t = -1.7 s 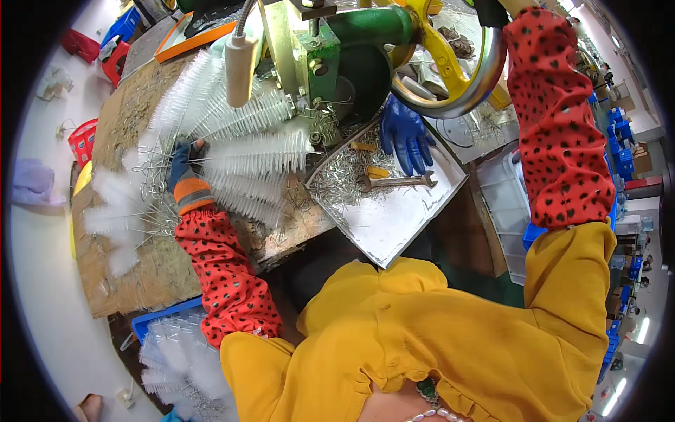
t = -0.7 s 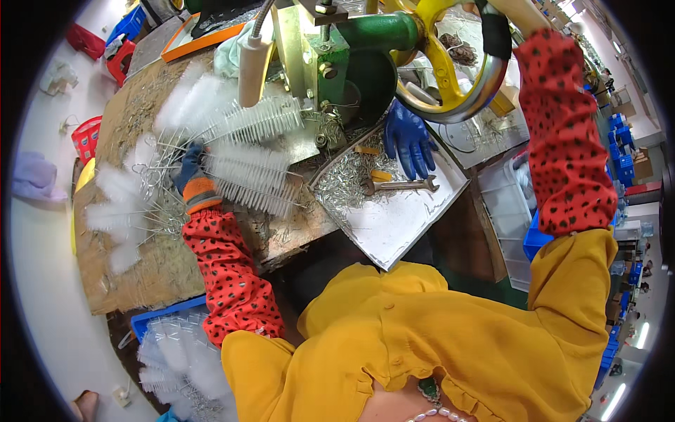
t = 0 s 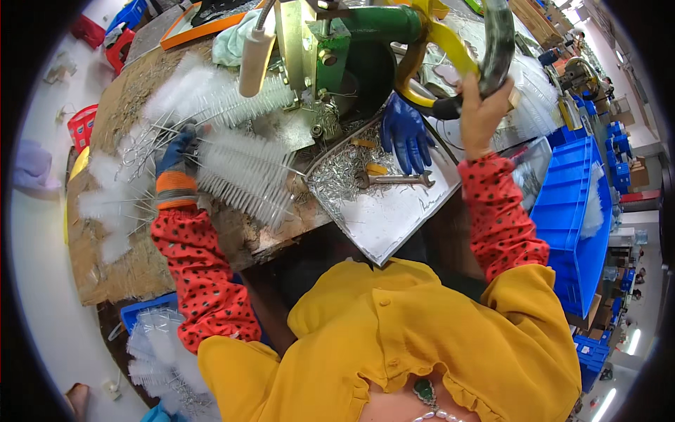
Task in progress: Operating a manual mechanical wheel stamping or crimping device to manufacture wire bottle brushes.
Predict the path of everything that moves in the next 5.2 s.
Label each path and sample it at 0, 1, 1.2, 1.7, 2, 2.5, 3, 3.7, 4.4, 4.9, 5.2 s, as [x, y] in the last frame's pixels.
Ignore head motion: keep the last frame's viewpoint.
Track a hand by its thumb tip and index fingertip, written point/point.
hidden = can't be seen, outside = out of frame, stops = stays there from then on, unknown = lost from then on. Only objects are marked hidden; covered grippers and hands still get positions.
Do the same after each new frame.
yellow-spoked metal handwheel: [456, 51] [451, 49] [451, 55] [450, 51] [454, 51] [454, 48] [452, 45] [441, 26] [424, 19] stops
bunch of white bottle brushes: [219, 137] [226, 121] [231, 121] [224, 110] [226, 109] [219, 103] [210, 91] [212, 108] [251, 131] [207, 197] [194, 210]
left hand: [186, 130]/[188, 125] [191, 119]/[192, 120] [194, 115]/[195, 121] [183, 115]/[190, 121] [188, 112]/[192, 121] [176, 109]/[179, 120] [172, 105]/[169, 116] [178, 122]/[184, 126] [230, 159]/[240, 159] [205, 176]/[175, 175] [173, 209]/[160, 203]
right hand: [467, 73]/[485, 69] outside [464, 70]/[484, 68] outside outside [471, 72]/[488, 65] outside [480, 55]/[507, 42] [187, 164]/[187, 155] [156, 174]/[136, 158] [165, 172]/[141, 170]

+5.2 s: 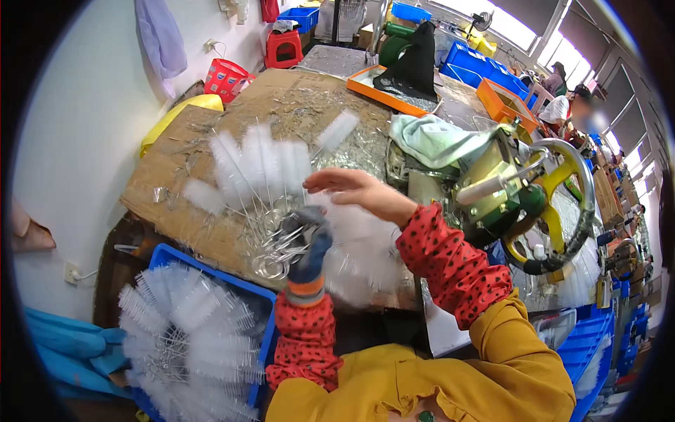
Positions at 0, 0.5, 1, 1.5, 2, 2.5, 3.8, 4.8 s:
bunch of white bottle brushes: [343, 245] [339, 246] [339, 251] [356, 264] [89, 364] [134, 377] hidden hidden
bunch of white bottle brushes: [256, 177] [256, 177] [256, 177] [256, 177] [256, 177] [256, 177] [269, 173] [324, 235]
single white bottle brush: [336, 131] [362, 132] [365, 88] hidden hidden hidden hidden hidden
single white bottle brush: hidden [317, 167] [317, 167] [317, 167] [317, 167] [317, 167] [340, 163] hidden
left hand: [325, 230]/[314, 216] [311, 258]/[295, 254] [302, 257]/[288, 252] [350, 229]/[334, 208] [126, 325]/[110, 308] [168, 381]/[154, 361] [249, 113]/[260, 113] [360, 184]/[362, 179]
right hand: [339, 198]/[316, 177] [341, 154]/[337, 148] [348, 140]/[346, 130] [355, 202]/[335, 192] [365, 203]/[350, 185] [373, 250]/[365, 248] [344, 138]/[340, 131] [318, 130]/[325, 85]

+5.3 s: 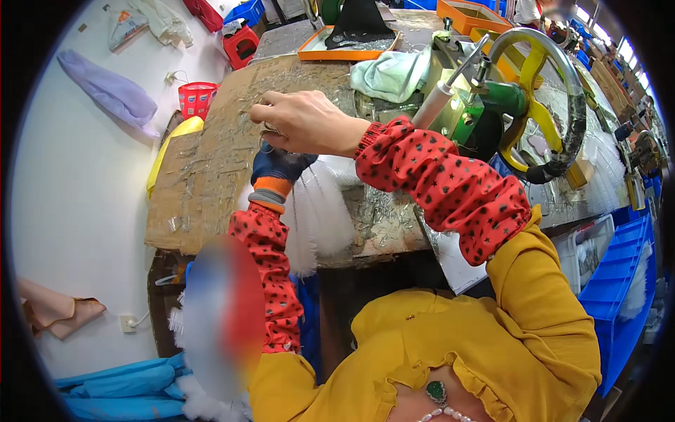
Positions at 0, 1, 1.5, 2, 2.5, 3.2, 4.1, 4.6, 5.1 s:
yellow-spoked metal handwheel: [533, 105] [533, 105] [533, 105] [543, 114] [544, 122] [545, 125] stops
bunch of white bottle brushes: [311, 206] [354, 214] [366, 213] [360, 200] [355, 189] [354, 186] [361, 191] [362, 181] [367, 176]
left hand: [314, 150]/[301, 131] [317, 188]/[330, 184] [329, 176]/[333, 167] [330, 158]/[335, 149] [322, 146]/[329, 138] [319, 137]/[325, 131] [330, 143]/[339, 139] [321, 139]/[330, 132] [329, 132]/[330, 123]
right hand: [268, 136]/[261, 118] [410, 156]/[397, 167] [381, 184]/[376, 152] [552, 147]/[577, 135] [553, 64]/[557, 65] [569, 113]/[574, 115] [565, 118]/[572, 116] [552, 143]/[563, 140] [554, 61]/[559, 58]

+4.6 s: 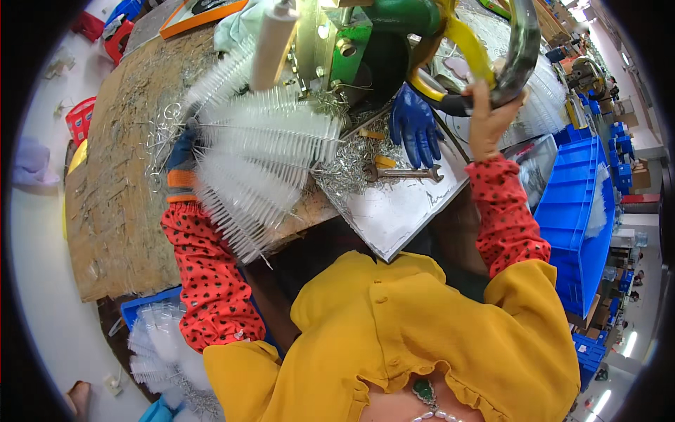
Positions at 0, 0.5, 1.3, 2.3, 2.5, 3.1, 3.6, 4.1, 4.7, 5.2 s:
yellow-spoked metal handwheel: [469, 44] [470, 43] [470, 41] [470, 41] [472, 41] [472, 48] [469, 41] [473, 42] [477, 47] [484, 39]
bunch of white bottle brushes: [248, 153] [252, 145] [233, 142] [239, 131] [243, 132] [245, 126] [239, 129] [229, 125] [230, 113] [228, 96]
left hand: [188, 123]/[199, 111] [195, 112]/[197, 101] [184, 130]/[192, 121] [194, 118]/[208, 119] [199, 114]/[208, 112] [199, 109]/[207, 105] [193, 132]/[200, 122] [185, 130]/[194, 123] [184, 117]/[196, 109] [184, 106]/[194, 103]
right hand: [478, 63]/[493, 59] outside [503, 26]/[506, 23] [505, 26]/[512, 22] outside [485, 73]/[500, 71] [506, 16]/[511, 11] outside [493, 65]/[508, 63] outside

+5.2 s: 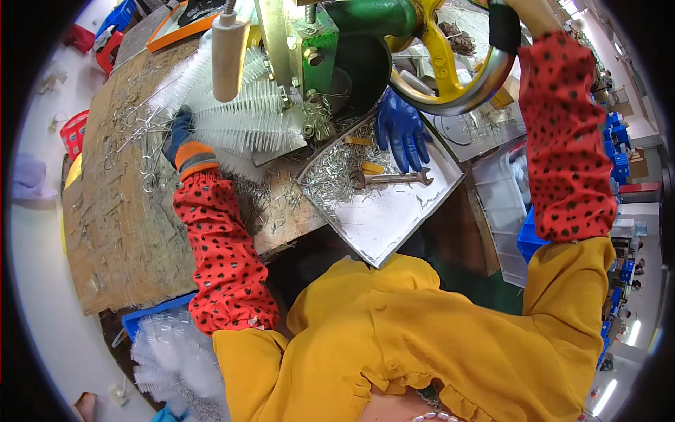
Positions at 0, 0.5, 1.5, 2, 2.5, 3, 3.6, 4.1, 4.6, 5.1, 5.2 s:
yellow-spoked metal handwheel: [451, 44] [450, 48] [442, 50] [447, 53] [441, 45] [445, 42] [444, 42] [447, 45] [436, 40] [439, 40] [439, 34]
bunch of white bottle brushes: [221, 111] [227, 116] [218, 120] [219, 116] [220, 113] [217, 112] [203, 91] [207, 91] [206, 83] stops
left hand: [181, 120]/[190, 117] [190, 110]/[197, 109] [184, 128]/[186, 131] unknown
right hand: outside [457, 72]/[481, 67] outside [460, 63]/[475, 61] outside [465, 35]/[480, 33] outside [460, 56]/[477, 51] outside outside [461, 9]/[469, 7]

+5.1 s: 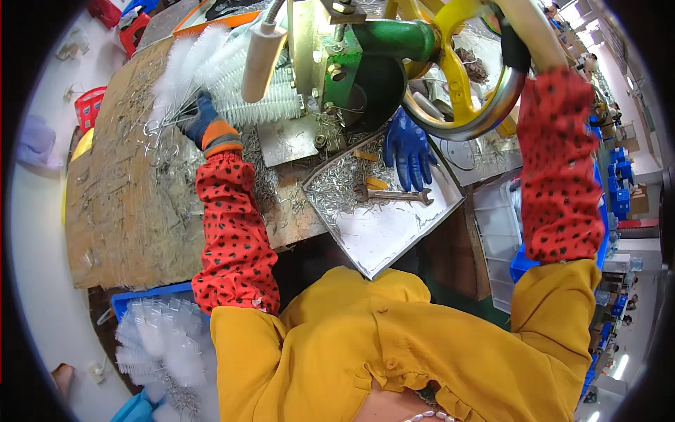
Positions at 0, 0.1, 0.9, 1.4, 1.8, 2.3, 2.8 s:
yellow-spoked metal handwheel: [462, 65] [463, 60] [409, 24] stops
bunch of white bottle brushes: [224, 82] [223, 82] [202, 123] [214, 109] [168, 144] [67, 284] [138, 302]
left hand: [204, 93]/[184, 102] [205, 91]/[183, 99] [207, 178]/[212, 172] [239, 153]/[222, 152] [158, 152]/[150, 140] [61, 329]/[45, 316] [142, 352]/[139, 333]
right hand: outside/[482, 0] [489, 37]/[498, 35] [192, 167]/[174, 160] [184, 158]/[182, 157] [138, 167]/[129, 170] unknown

